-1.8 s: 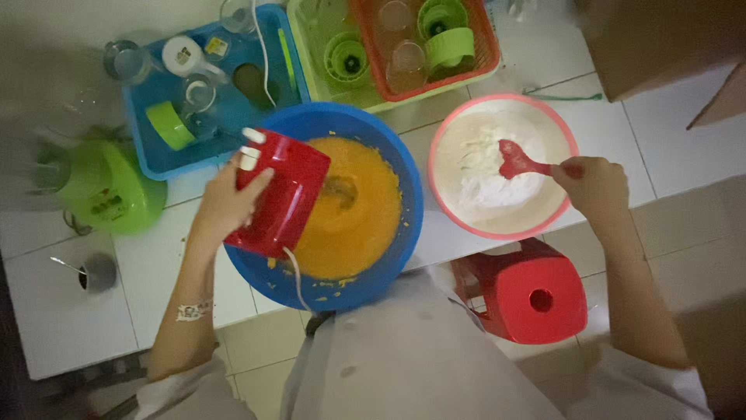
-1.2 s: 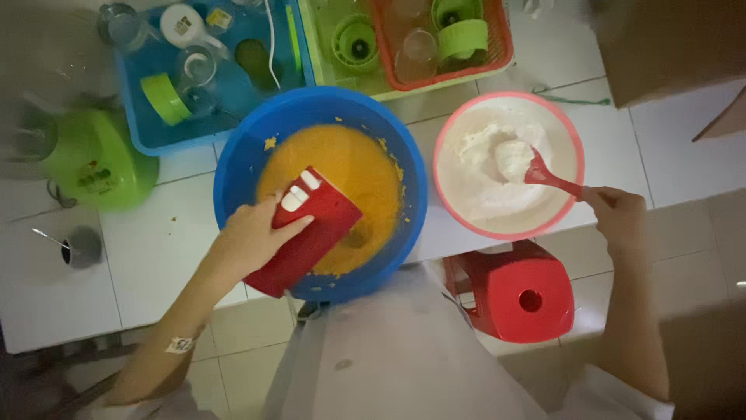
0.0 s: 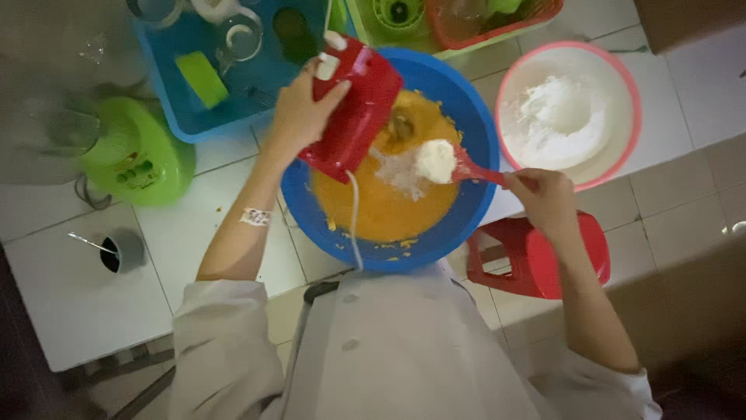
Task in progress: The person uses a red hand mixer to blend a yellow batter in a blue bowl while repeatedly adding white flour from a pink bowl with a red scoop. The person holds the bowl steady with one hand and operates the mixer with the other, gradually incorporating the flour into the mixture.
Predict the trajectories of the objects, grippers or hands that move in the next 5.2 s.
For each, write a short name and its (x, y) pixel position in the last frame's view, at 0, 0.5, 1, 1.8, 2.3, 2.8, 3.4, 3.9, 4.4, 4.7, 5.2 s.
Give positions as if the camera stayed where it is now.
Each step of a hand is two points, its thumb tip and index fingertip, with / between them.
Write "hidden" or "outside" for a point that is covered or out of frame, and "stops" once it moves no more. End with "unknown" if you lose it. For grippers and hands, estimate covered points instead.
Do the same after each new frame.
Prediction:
red hand mixer: (350, 107) (323, 200) (309, 120) (346, 200) (312, 136) (401, 143) (324, 175) (348, 117) (408, 144) (386, 183) (308, 163)
red plastic scoop: (459, 167) (457, 140) (454, 150) (462, 176) (474, 144) (664, 143) (592, 146) (583, 155) (602, 153) (612, 145) (617, 129)
left hand: (341, 85)/(333, 64) (331, 177)/(315, 151) (309, 98)/(282, 78) (362, 187)/(337, 165) (317, 111)/(290, 93) (410, 117)/(389, 88) (334, 153)/(306, 125) (355, 89)/(324, 69) (415, 121)/(408, 103) (402, 164)/(386, 137) (316, 136)/(295, 116)
right hand: (506, 176)/(502, 186) (498, 146)/(503, 154) (486, 164)/(496, 168) (500, 211)/(491, 220) (492, 195)/(482, 204) (705, 164)/(691, 173) (623, 152)/(613, 160) (611, 168)/(607, 184) (641, 170)/(627, 182) (651, 167)/(636, 182) (666, 154)/(645, 165)

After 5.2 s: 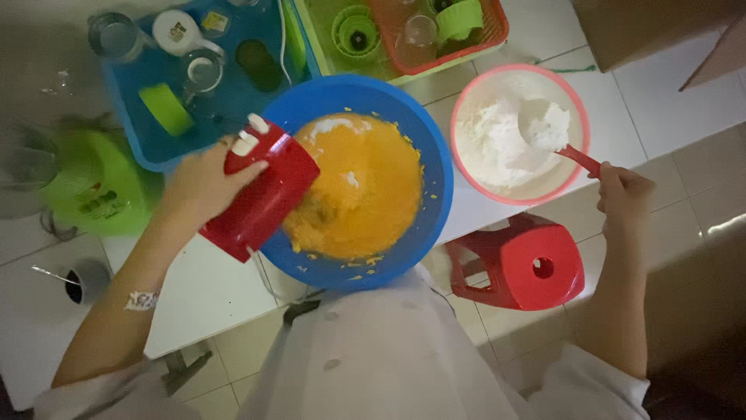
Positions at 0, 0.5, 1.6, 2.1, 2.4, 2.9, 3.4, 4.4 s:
red hand mixer: (260, 190) (283, 127) (295, 223) (252, 161) (301, 128) (341, 184) (250, 199) (350, 190)
red plastic scoop: (562, 146) (490, 155) (430, 179) (406, 160) (419, 184) (448, 198) (408, 158) (581, 122)
left hand: (264, 165)/(247, 145) (273, 99)/(266, 86) (310, 203)/(288, 186) (252, 134)/(227, 117) (301, 101)/(287, 85) (353, 161)/(341, 132) (260, 171)/(236, 151) (363, 171)/(348, 159)
right hand: (607, 169)/(590, 179) (541, 164)/(529, 183) (463, 185)/(466, 193) (431, 164)/(437, 170) (448, 194)/(448, 198) (481, 221)/(481, 225) (436, 182)/(436, 190) (612, 134)/(614, 157)

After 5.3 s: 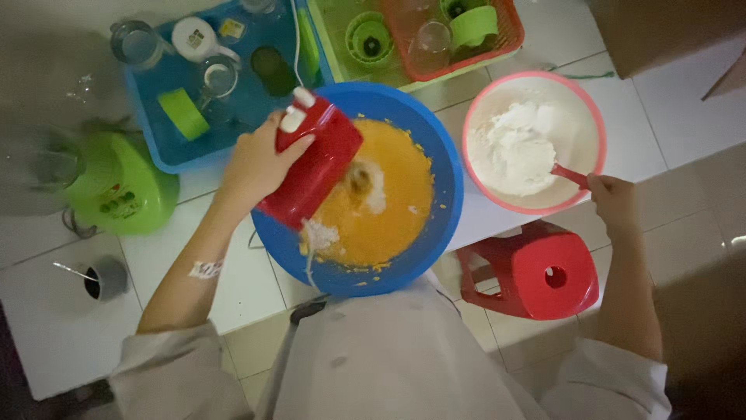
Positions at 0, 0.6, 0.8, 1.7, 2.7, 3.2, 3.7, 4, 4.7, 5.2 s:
red hand mixer: (308, 161) (353, 206) (323, 224) (311, 143) (276, 210) (298, 139) (341, 177) (294, 222) (317, 143) (316, 214)
red plastic scoop: (554, 169) (563, 173) (565, 169) (584, 150) (454, 174) (426, 188) (452, 175) (421, 166) (428, 198) (452, 186)
left hand: (308, 135)/(290, 112) (366, 184)/(356, 168) (338, 208)/(321, 178) (306, 114)/(297, 103) (277, 185)/(268, 183) (297, 109)/(274, 97) (351, 151)/(336, 134) (302, 195)/(285, 179) (310, 115)/(303, 105) (328, 195)/(310, 166)
right hand: (590, 177)/(591, 198) (605, 188)/(597, 205) (606, 184)/(591, 198) (635, 170)/(617, 186) (502, 173)/(498, 192) (457, 190)/(459, 199) (489, 178)/(486, 189) (450, 165)/(454, 172) (460, 203)/(464, 212) (489, 215)/(493, 217)

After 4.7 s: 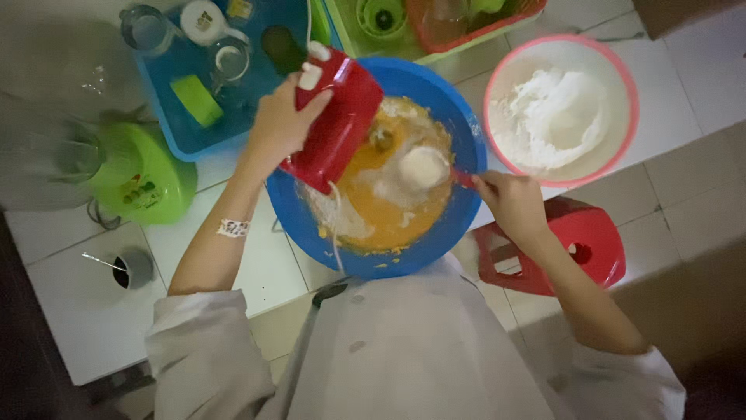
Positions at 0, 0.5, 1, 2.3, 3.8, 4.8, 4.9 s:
red hand mixer: (331, 120) (333, 193) (287, 161) (342, 186) (378, 162) (303, 122) (315, 114)
red plastic scoop: (446, 174) (471, 159) (650, 123) (573, 162) (615, 122) (442, 177) (440, 174)
left hand: (323, 90)/(314, 81) (345, 172)/(325, 144) (285, 134)/(271, 122) (342, 166)/(329, 148) (385, 138)/(375, 127) (303, 97)/(280, 82) (314, 85)/(292, 75)
right hand: (480, 177)/(484, 187) (511, 187)/(516, 190) (674, 135)/(688, 168) (610, 173)/(604, 196) (669, 140)/(650, 159) (487, 175)/(487, 195) (480, 177)/(484, 194)

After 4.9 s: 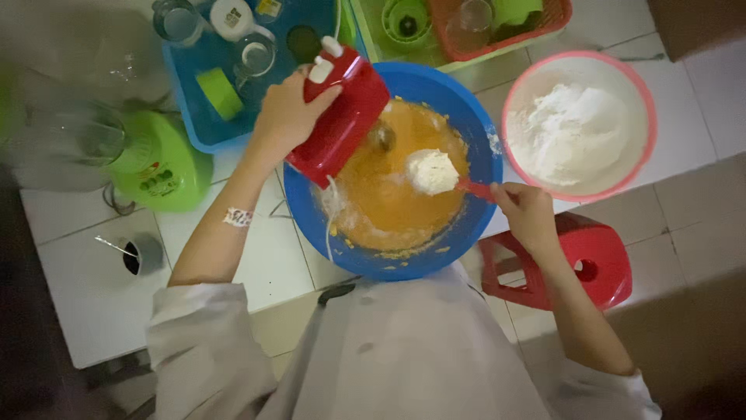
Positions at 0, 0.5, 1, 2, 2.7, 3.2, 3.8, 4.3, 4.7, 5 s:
red hand mixer: (338, 113) (378, 138) (321, 201) (391, 133) (307, 180) (345, 121) (358, 189) (304, 178) (308, 154) (339, 137)
red plastic scoop: (455, 181) (477, 183) (464, 158) (463, 194) (436, 153) (445, 168) (568, 142) (629, 94) (587, 71) (569, 92)
left hand: (341, 85)/(319, 73) (383, 106)/(365, 92) (329, 174)/(311, 161) (395, 106)/(386, 91) (315, 157)/(292, 144) (339, 94)/(322, 76) (365, 165)/(348, 167) (306, 153)/(297, 148) (301, 130)/(287, 114) (332, 110)/(324, 100)
right hand: (495, 186)/(498, 204) (520, 187)/(518, 208) (505, 160)/(503, 175) (495, 205)/(497, 215) (468, 156)/(470, 163) (481, 193)/(485, 193) (608, 177)/(604, 190) (642, 122)/(660, 156) (628, 100)/(630, 101) (622, 122)/(616, 120)

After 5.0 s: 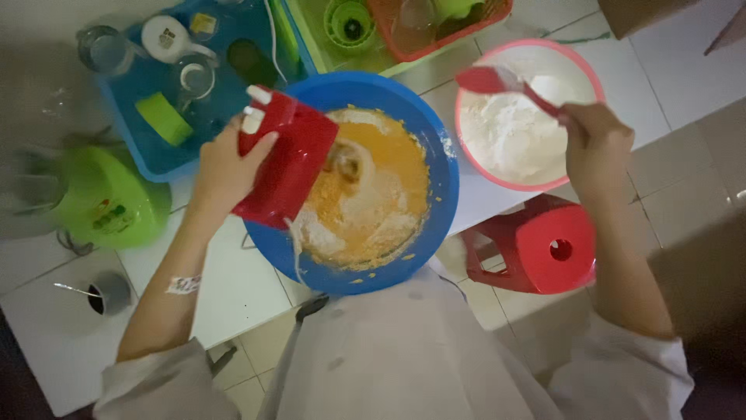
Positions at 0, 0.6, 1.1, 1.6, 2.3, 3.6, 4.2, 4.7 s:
red hand mixer: (284, 157) (310, 151) (297, 170) (311, 188) (324, 235) (350, 176) (294, 215) (285, 157)
red plastic scoop: (512, 86) (472, 150) (464, 147) (455, 163) (433, 171) (534, 85) (533, 150) (522, 164)
left hand: (271, 132)/(265, 121) (302, 125)/(281, 117) (295, 152)/(267, 138) (310, 172)/(288, 153) (338, 233)/(310, 213) (355, 149)/(357, 131) (304, 197)/(276, 193) (284, 133)/(258, 121)
right hand: (565, 112)/(559, 111) (519, 184)/(513, 182) (501, 192)/(502, 186) (492, 205)/(490, 204) (467, 213)/(470, 205) (587, 88)/(571, 89) (567, 152)/(581, 173) (557, 171)/(550, 181)

